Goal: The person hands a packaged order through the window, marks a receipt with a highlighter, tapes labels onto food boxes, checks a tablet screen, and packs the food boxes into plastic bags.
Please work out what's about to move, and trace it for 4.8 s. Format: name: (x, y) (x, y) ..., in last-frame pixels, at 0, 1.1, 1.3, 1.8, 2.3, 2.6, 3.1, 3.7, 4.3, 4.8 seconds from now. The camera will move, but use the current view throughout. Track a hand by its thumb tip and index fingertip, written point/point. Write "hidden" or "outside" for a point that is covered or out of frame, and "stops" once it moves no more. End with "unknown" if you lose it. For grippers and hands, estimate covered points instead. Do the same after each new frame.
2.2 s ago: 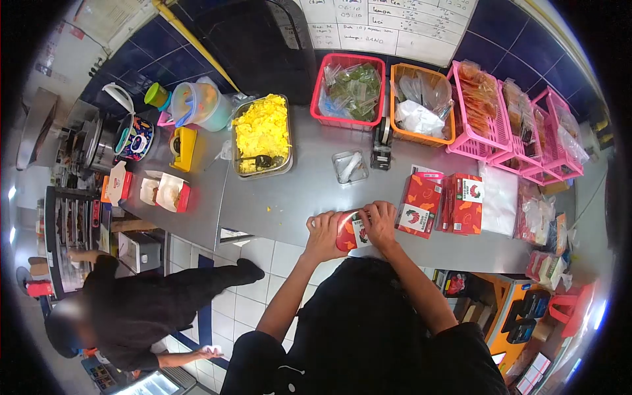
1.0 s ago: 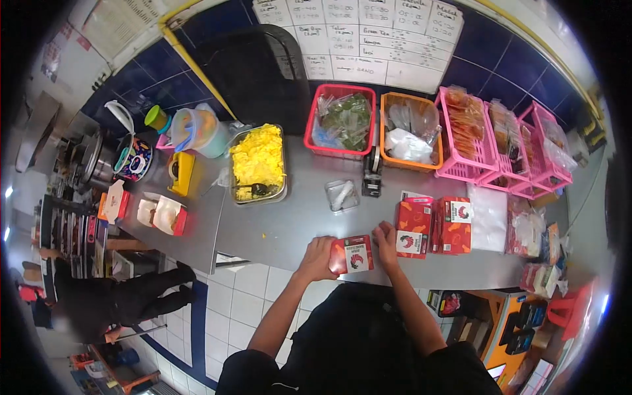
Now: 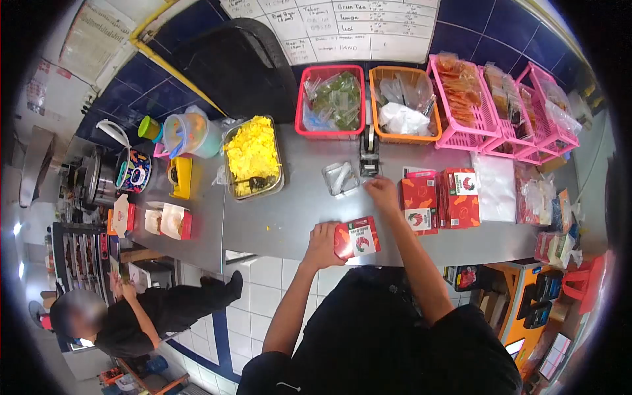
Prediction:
red food box with rooster logo: (357, 238) (353, 241) (359, 235) (433, 208) (428, 207) (442, 209) (443, 215) stops
red food box with rooster logo: (463, 197) (463, 197) (463, 197) (463, 197) (464, 197) (466, 200) (471, 215) stops
red food box with rooster logo: (420, 204) (420, 204) (420, 204) (420, 204) (422, 182) hidden hidden hidden hidden hidden
white printed receipt: (419, 172) (419, 172) (419, 172) (419, 172) (419, 172) (419, 172) (419, 172) (419, 168) (413, 208) (347, 238)
left hand: (347, 254)/(339, 220) (348, 256)/(344, 221) (357, 254)/(344, 221) (433, 222)/(401, 201) (417, 199)/(398, 193) (426, 204)/(409, 197) (422, 199)/(413, 189) (409, 169)/(407, 155) (412, 191)/(409, 190) (338, 227)/(343, 227)
right hand: (366, 185)/(368, 184) (349, 229)/(356, 218) (365, 229)/(376, 204) (436, 243)/(445, 231) (474, 195)/(483, 185) (471, 197)/(473, 181) (477, 212)/(482, 193) (476, 212)/(480, 197) (477, 223)/(489, 204) (357, 258)/(359, 248)

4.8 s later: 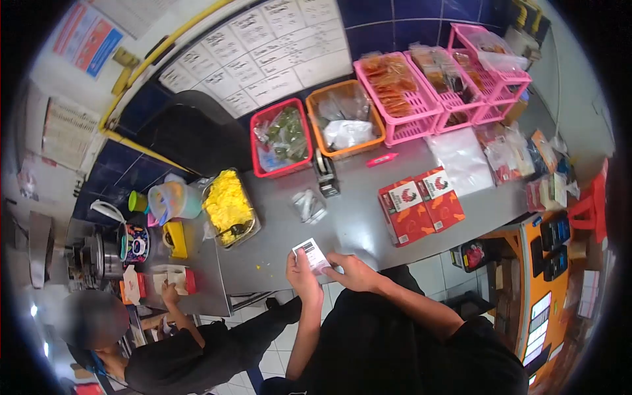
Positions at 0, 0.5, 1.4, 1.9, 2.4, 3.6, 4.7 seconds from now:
white printed receipt: (312, 257) (259, 279) (294, 274) (295, 266) (310, 268) (317, 265) (402, 217)
left hand: (300, 249)/(306, 248) (249, 277)/(250, 266) (287, 271)/(291, 262) (291, 262)/(296, 253) (306, 260)/(311, 250) (327, 270)/(320, 249) (386, 213)/(390, 202)
right hand: (326, 272)/(326, 262) (328, 181)/(333, 177) (324, 180)/(335, 158) (317, 202)/(327, 194) (308, 250)/(314, 225) (343, 282)/(346, 279) (407, 247)/(406, 238)

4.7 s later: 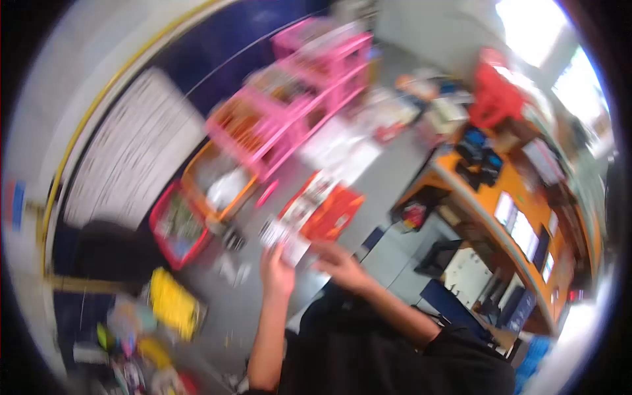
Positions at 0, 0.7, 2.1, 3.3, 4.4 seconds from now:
white printed receipt: (284, 241) (306, 220) stops
left hand: (279, 243)/(279, 230) (284, 199)/(286, 199) (283, 204)/(285, 202) (337, 224)/(331, 219) (347, 142)/(339, 160)
right hand: (314, 259)/(312, 252) (326, 236)/(329, 238) (332, 245)/(347, 253) (328, 132)/(329, 133) (514, 159)/(510, 147)

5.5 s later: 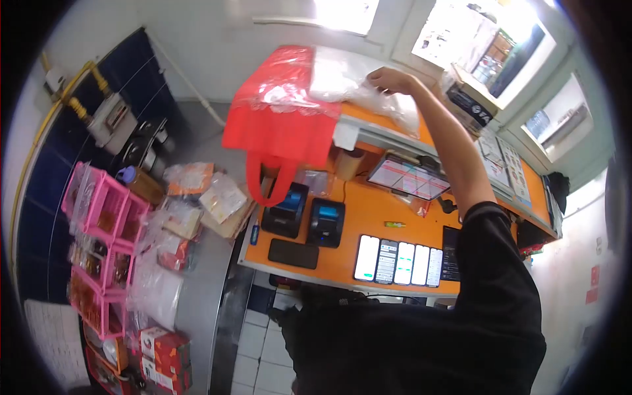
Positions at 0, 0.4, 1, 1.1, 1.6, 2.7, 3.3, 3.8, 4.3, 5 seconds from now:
large clear plastic bag: (367, 89) (361, 79) (191, 331) (191, 375) (232, 370) (283, 385) (298, 386) (299, 383) (296, 382) (314, 382)
left hand: (303, 369)/(296, 367) (248, 344)/(244, 343) (223, 352)/(203, 307) (192, 369)/(181, 313) (197, 384)/(227, 347) (259, 380)/(259, 377) (284, 381)/(280, 376) (286, 380)/(281, 373) (283, 382)/(278, 374) (299, 370)/(295, 376)
right hand: (368, 80)/(365, 83) (366, 82)/(365, 74) (194, 305)/(184, 268) (149, 324)/(139, 282) (300, 314)/(303, 313) (430, 210)/(433, 190) (428, 211)/(436, 190) (434, 211)/(444, 188) (413, 217)/(416, 191) (322, 363)/(323, 359)

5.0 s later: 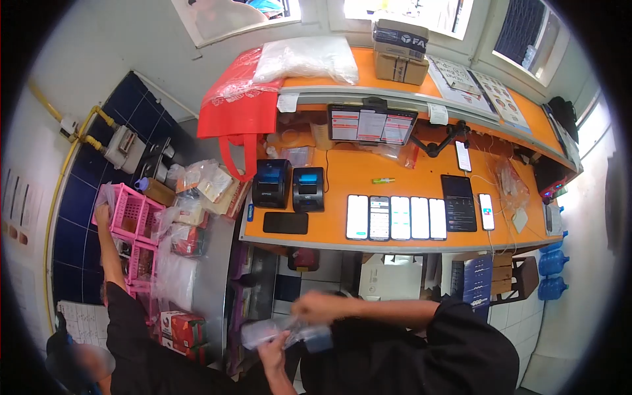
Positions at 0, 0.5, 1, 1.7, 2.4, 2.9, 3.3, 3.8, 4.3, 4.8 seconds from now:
red food box with rooster logo: (179, 327) (179, 327) (179, 327) (179, 327) (179, 327) (179, 327) (179, 327) (174, 325) (148, 338) outside
large clear plastic bag: (286, 334) (293, 321) (271, 314) (202, 335) outside outside outside outside outside outside
left hand: (281, 326)/(276, 332) (304, 311)/(301, 308) (259, 292)/(259, 299) (224, 373)/(190, 377) outside outside outside outside outside outside
right hand: (296, 314)/(301, 312) (303, 290)/(306, 286) (273, 318)/(273, 313) (213, 331)/(207, 316) outside (144, 380)/(138, 378) (146, 362)/(135, 351) (189, 340)/(163, 312) (157, 348)/(131, 327) outside

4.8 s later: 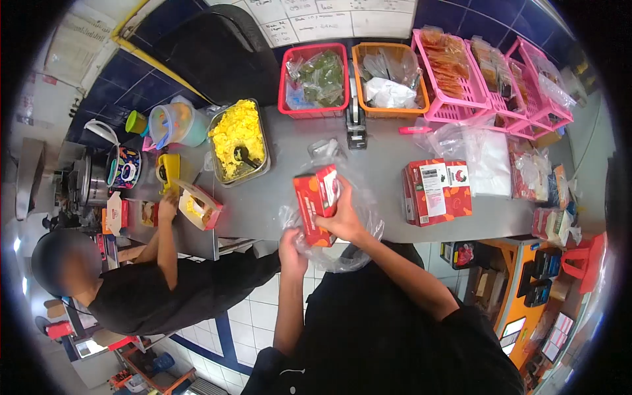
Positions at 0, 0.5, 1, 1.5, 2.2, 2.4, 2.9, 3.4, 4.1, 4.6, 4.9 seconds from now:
red food box with rooster logo: (319, 203) (354, 193) (368, 189) (365, 197) (366, 197) (368, 201) (369, 198) (378, 204) (379, 197) stops
large clear plastic bag: (336, 222) (344, 217) (375, 207) (369, 202) (356, 210) (358, 214) (362, 217) (360, 215) (358, 212) (353, 214) (350, 215)
left hand: (295, 226)/(301, 215) (311, 235)/(301, 220) (355, 245)/(356, 236) (341, 210)/(335, 205) (314, 211)/(310, 207) (316, 222)/(307, 210) (330, 246)/(316, 224) (358, 220)/(351, 188) (360, 230)/(347, 202) (311, 230)/(306, 228) (314, 224)/(309, 223)
right hand: (317, 218)/(336, 174) (351, 212)/(361, 185) (360, 191)/(378, 176) (353, 213)/(382, 177) (356, 214)/(380, 182) (355, 216)/(380, 185) (354, 208)/(385, 176) (361, 217)/(377, 201) (373, 214)/(384, 203) (449, 193)/(468, 169) (448, 200)/(467, 169)

